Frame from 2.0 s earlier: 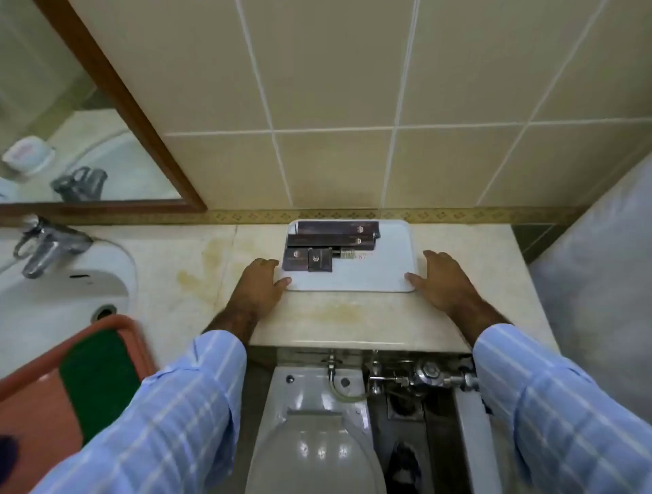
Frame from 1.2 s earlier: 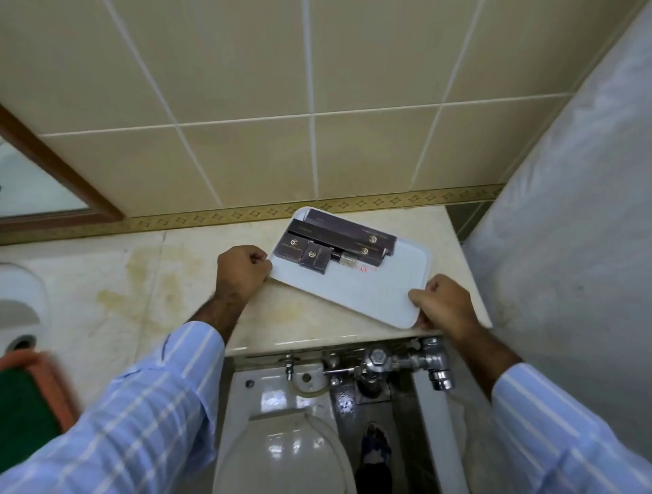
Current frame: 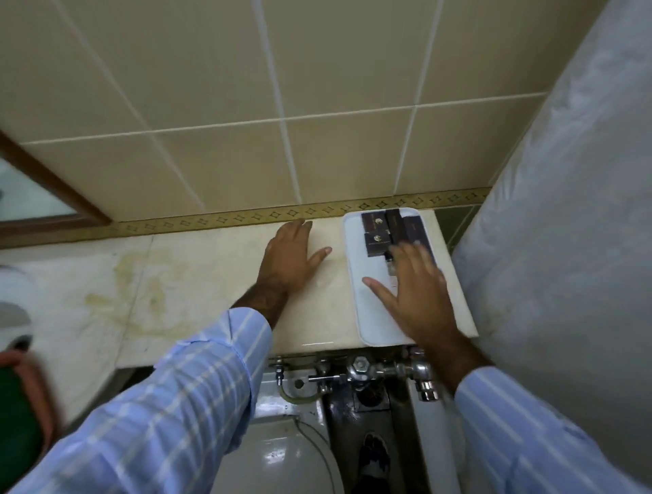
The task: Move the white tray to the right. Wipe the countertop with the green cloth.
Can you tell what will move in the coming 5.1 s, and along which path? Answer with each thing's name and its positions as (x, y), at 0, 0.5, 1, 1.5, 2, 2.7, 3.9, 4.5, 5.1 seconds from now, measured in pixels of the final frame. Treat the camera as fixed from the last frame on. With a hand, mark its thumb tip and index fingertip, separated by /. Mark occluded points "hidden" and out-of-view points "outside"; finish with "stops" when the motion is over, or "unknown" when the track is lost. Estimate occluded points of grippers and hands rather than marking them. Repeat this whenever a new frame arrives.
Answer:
folded green cloth: (15, 428) (15, 428) (29, 421) (7, 371) (114, 341) (123, 301) (157, 292) (222, 297) (273, 300)
left hand: (327, 245)/(306, 223) (103, 306)/(61, 275) outside outside (122, 323)/(98, 310) (133, 287)/(117, 270) (171, 282)/(160, 261) (239, 291)/(235, 264) (171, 283)/(162, 265)
right hand: (368, 276)/(391, 254) (125, 315)/(140, 251) (6, 434)/(26, 425) (0, 392)/(15, 380) (206, 261)/(220, 249) (250, 256)/(252, 230) (251, 255)/(252, 231) (256, 241)/(256, 230) (251, 288)/(280, 262)

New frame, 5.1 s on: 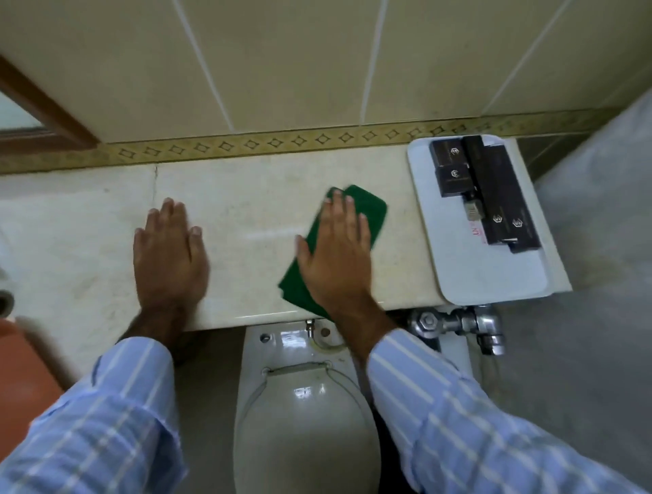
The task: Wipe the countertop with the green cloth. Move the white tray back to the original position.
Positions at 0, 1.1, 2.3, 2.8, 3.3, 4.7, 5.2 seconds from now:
white tray with toiletry boxes: (477, 214) (477, 214) (477, 214) (477, 214) (477, 214) (391, 215) (342, 198)
folded green cloth: (334, 251) (286, 213) (107, 239) (105, 237) stops
left hand: (194, 229)/(176, 205) (181, 225)/(166, 202) (62, 215)/(25, 207) (37, 237)/(29, 228) (335, 187)/(298, 132) (287, 230)/(279, 231) (258, 244)/(257, 247)
right hand: (302, 236)/(334, 202) (244, 219)/(262, 174) (151, 235)/(145, 232) (156, 238)/(147, 226) (391, 220)/(419, 177) (494, 229)/(509, 249) (427, 175)/(431, 187)

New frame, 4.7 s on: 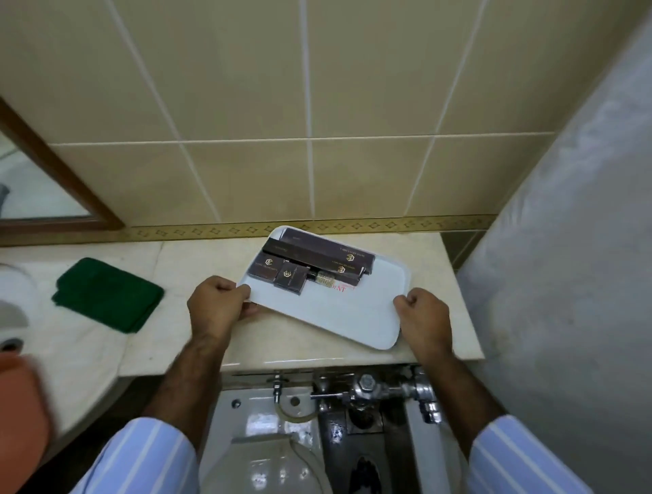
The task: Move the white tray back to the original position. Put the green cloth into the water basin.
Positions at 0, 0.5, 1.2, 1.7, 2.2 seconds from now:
white tray with toiletry boxes: (328, 286) (298, 272) stops
folded green cloth: (108, 294) (108, 294) (124, 293) (82, 289) outside
left hand: (245, 294)/(239, 294) (225, 304)/(224, 307) (85, 281)/(63, 283) (58, 277)/(49, 278) outside
right hand: (403, 300)/(409, 315) (362, 257)/(367, 266) (151, 283)/(163, 275) (107, 301)/(114, 287) outside

